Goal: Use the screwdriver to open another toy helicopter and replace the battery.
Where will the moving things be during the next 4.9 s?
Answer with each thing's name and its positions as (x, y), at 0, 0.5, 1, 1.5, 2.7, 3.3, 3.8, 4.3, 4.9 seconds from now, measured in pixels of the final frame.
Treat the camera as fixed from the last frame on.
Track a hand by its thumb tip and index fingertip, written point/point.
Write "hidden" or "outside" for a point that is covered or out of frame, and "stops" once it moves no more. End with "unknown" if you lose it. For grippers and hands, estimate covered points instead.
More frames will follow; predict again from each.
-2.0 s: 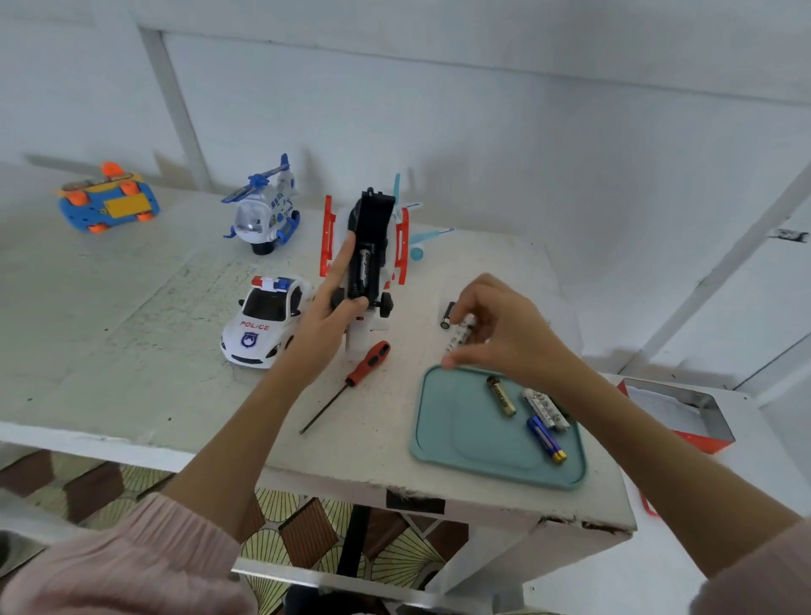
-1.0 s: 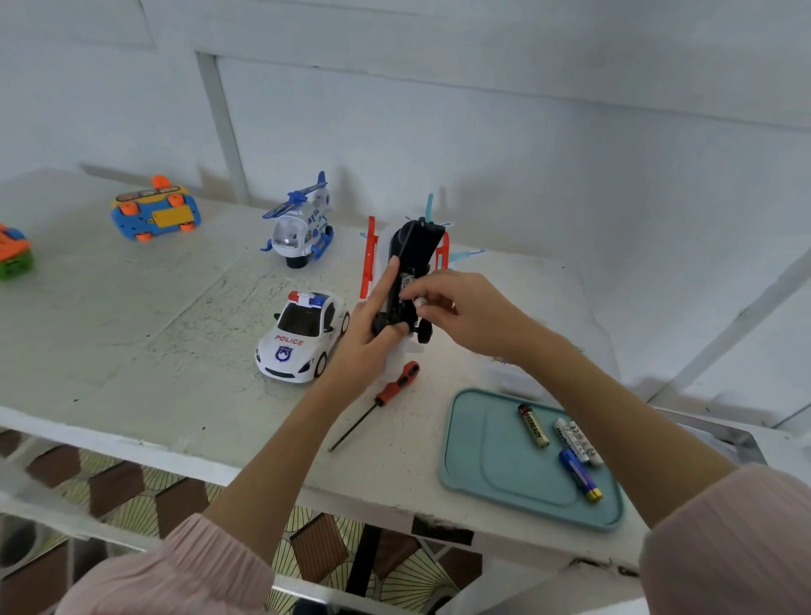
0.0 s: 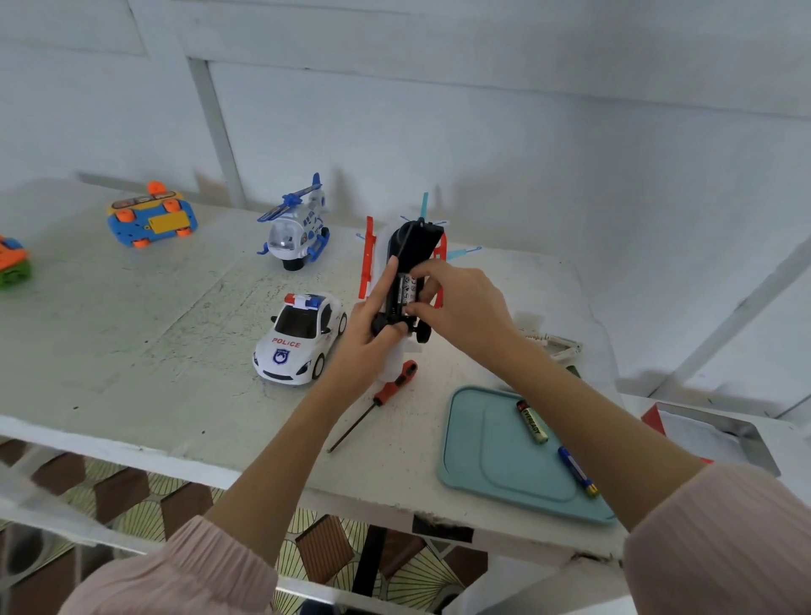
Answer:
red and white toy helicopter: (404, 269) (403, 267) (402, 275) (400, 276) (394, 265) (389, 261) (390, 260) (395, 268) (396, 271)
black and gold battery: (532, 422) (532, 422) (532, 422) (535, 426) (394, 281) (383, 289) stops
left hand: (401, 322)/(400, 257) (400, 320)/(398, 256) (395, 324)/(388, 260) (396, 322)/(389, 256) (392, 323)/(381, 259) (388, 318)/(377, 256) (389, 321)/(384, 258) stops
right hand: (409, 298)/(407, 270) (406, 300)/(412, 290) (489, 351)/(479, 339) (532, 439)/(510, 388) (402, 276)/(405, 266) (393, 283)/(394, 285) (389, 282)/(390, 290) (431, 247)/(425, 245) (423, 256)/(413, 245)

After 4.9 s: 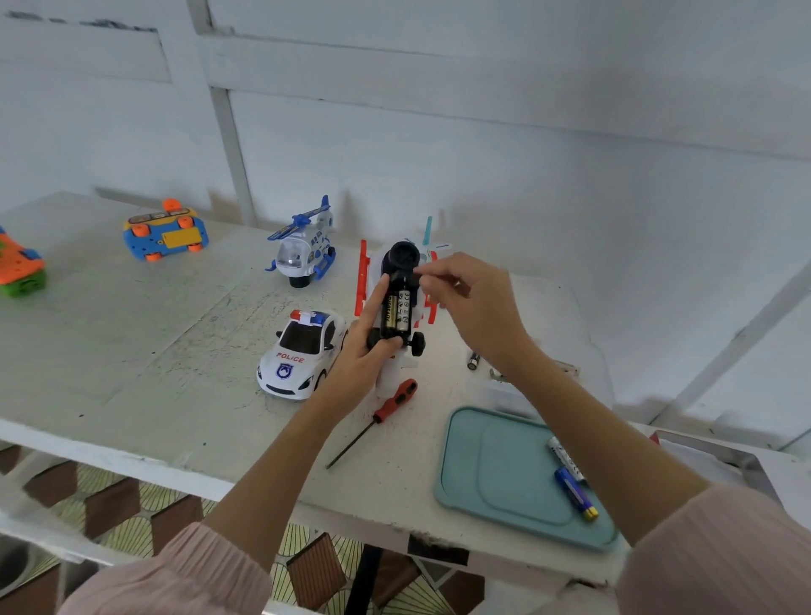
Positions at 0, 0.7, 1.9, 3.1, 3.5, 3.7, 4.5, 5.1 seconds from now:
red and white toy helicopter: (399, 292) (398, 293) (382, 293) (368, 286) (364, 286) (369, 288) (381, 289) (389, 290)
red-handled screwdriver: (378, 417) (378, 417) (378, 417) (439, 348) (435, 336) (432, 335) (434, 320) (432, 312)
left hand: (394, 337)/(388, 276) (397, 339)/(392, 282) (399, 335)/(369, 280) (387, 323)/(354, 270) (390, 322)/(349, 265) (387, 331)/(355, 275) (399, 333)/(369, 275) (407, 333)/(376, 272)
right hand: (426, 277)/(416, 267) (412, 327)/(403, 318) (445, 331)/(426, 319) (445, 357)/(445, 345) (443, 338)/(434, 330) (440, 334)/(430, 328) (438, 313)/(432, 308) (424, 285)/(458, 292)

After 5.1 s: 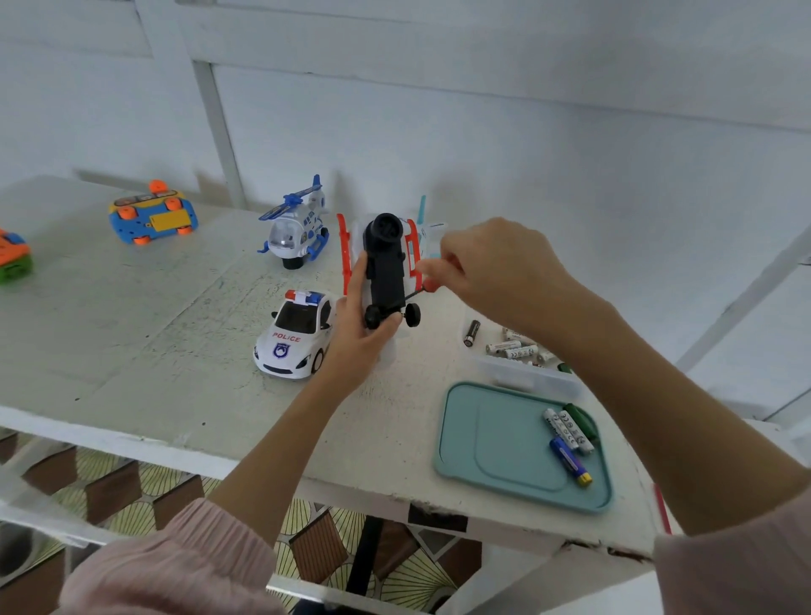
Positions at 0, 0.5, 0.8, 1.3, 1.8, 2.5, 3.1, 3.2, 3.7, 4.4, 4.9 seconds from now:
red and white toy helicopter: (384, 266) (387, 268) (390, 268) (380, 266) (382, 266) (381, 265) (382, 264) (383, 265) (375, 264) (331, 188) (189, 205)
red-handled screwdriver: (428, 285) (424, 276) (426, 284) (428, 279) (424, 274) (441, 285) (460, 355) (435, 380) (405, 404) stops
left hand: (403, 310)/(371, 248) (404, 310)/(374, 247) (406, 312)/(376, 249) (397, 309)/(366, 250) (399, 308)/(368, 245) (397, 310)/(368, 247) (394, 311)/(368, 252) (392, 313)/(369, 253) (386, 312)/(359, 255) (340, 230)/(264, 151) (178, 247)/(151, 192)
right hand: (420, 259)/(455, 266) (412, 255)/(427, 235) (409, 250)/(448, 250) (412, 272)/(434, 259) (421, 276)/(421, 259) (418, 277)/(447, 268) (461, 356)/(457, 350) (434, 378)/(430, 367) (406, 392)/(400, 382) (333, 183)/(362, 129) (209, 170)/(218, 176)

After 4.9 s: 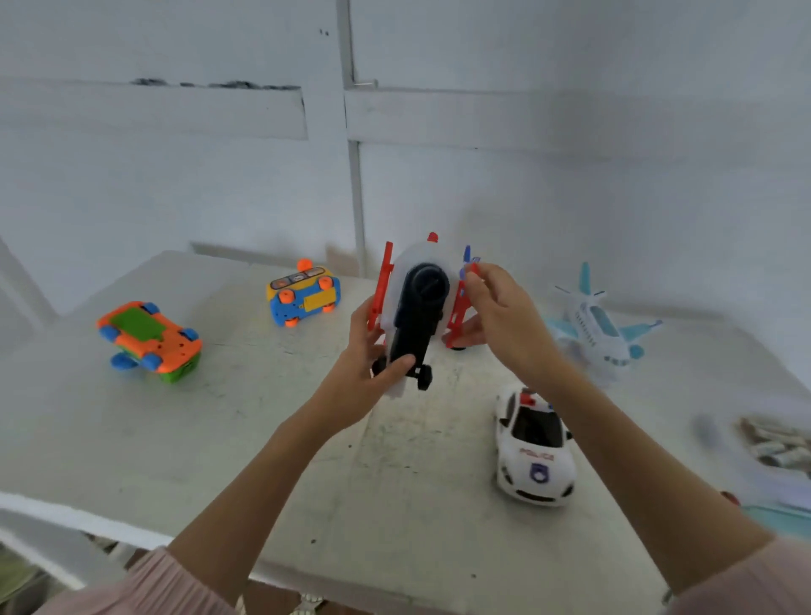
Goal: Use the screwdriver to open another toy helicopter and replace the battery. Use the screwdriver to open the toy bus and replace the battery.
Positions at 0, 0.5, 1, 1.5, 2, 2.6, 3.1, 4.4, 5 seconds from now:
red and white toy helicopter: (418, 304) (365, 316) (370, 324) (357, 349) (337, 373) stops
blue and yellow toy bus: (304, 295) (304, 295) (304, 295) (304, 295) (304, 295) (304, 295) (304, 295) (314, 200) (558, 227)
left hand: (414, 353)/(395, 296) (360, 361)/(336, 314) (346, 365)/(323, 344) (308, 353)/(325, 347) (326, 396)/(324, 356) (320, 401)/(318, 357) (270, 322)/(260, 297) (295, 209)/(287, 216) (548, 265)/(504, 267)
right hand: (465, 272)/(456, 272) (395, 307)/(389, 325) (392, 326)/(388, 343) (388, 366)/(373, 363) (346, 415)/(357, 384) (328, 409)/(349, 376) (369, 282)/(369, 272) (328, 197)/(316, 151) (585, 217)/(594, 159)

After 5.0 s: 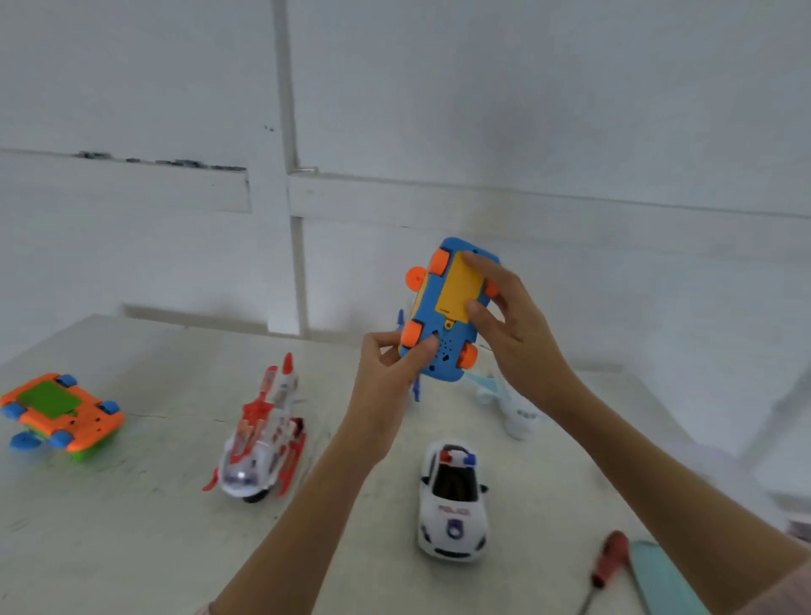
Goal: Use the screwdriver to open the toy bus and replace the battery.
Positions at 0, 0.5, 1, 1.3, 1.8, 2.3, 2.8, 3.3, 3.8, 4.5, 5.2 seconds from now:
red-handled screwdriver: (599, 580) (599, 580) (599, 580) (599, 580) (599, 580) (599, 580) (599, 580) (603, 588) (651, 536) (658, 547) (669, 554)
blue and yellow toy bus: (450, 308) (613, 419) (608, 478) (601, 493) (583, 493) (576, 491) (575, 493) (564, 489) (564, 490) (570, 493) (570, 493)
left hand: (442, 340)/(412, 339) (602, 450)/(572, 387) (605, 506)/(582, 446) (602, 527)/(583, 457) (583, 522)/(557, 458) (580, 515)/(543, 451) (576, 513)/(546, 457) (568, 511)/(532, 454) (572, 513)/(534, 455) (580, 520)/(534, 453) (582, 520)/(530, 449)
right hand: (469, 301)/(467, 260) (612, 394)/(601, 360) (604, 472)/(601, 424) (597, 489)/(584, 436) (581, 487)/(571, 437) (605, 547)/(602, 522) (605, 548)/(587, 507) (605, 577)/(592, 565) (648, 546)/(663, 546) (657, 555)/(680, 559) (672, 564)/(690, 564)

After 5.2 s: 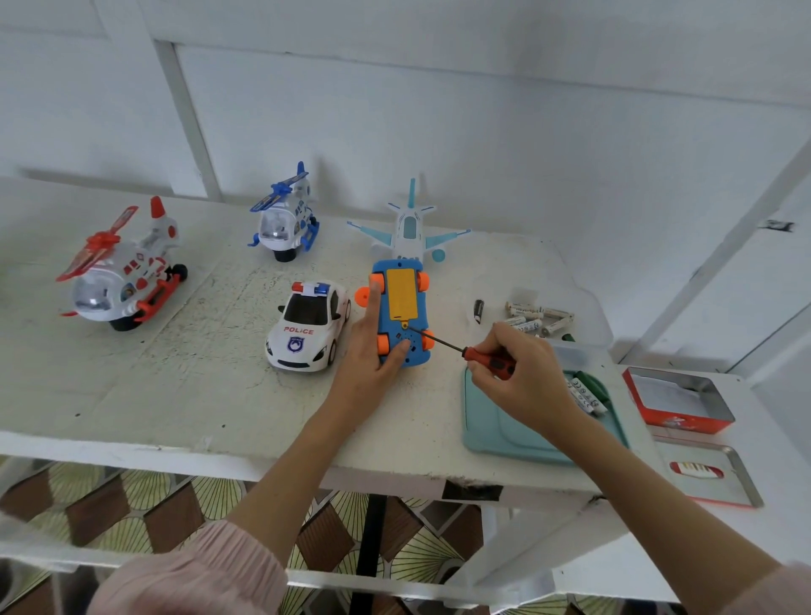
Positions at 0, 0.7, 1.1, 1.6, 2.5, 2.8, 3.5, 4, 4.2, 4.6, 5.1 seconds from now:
red-handled screwdriver: (466, 353) (466, 353) (474, 355) (472, 342) (473, 346) (470, 339) (468, 325) (469, 332) stops
right hand: (471, 363)/(482, 360) (470, 363)/(480, 361) (477, 338)/(491, 372) (469, 324)/(492, 360) (469, 322)/(491, 359) (457, 336)/(479, 328) (463, 326)/(466, 304) (460, 335)/(459, 311) (464, 312)/(466, 324) (453, 326)/(459, 312) (464, 320)/(464, 319)

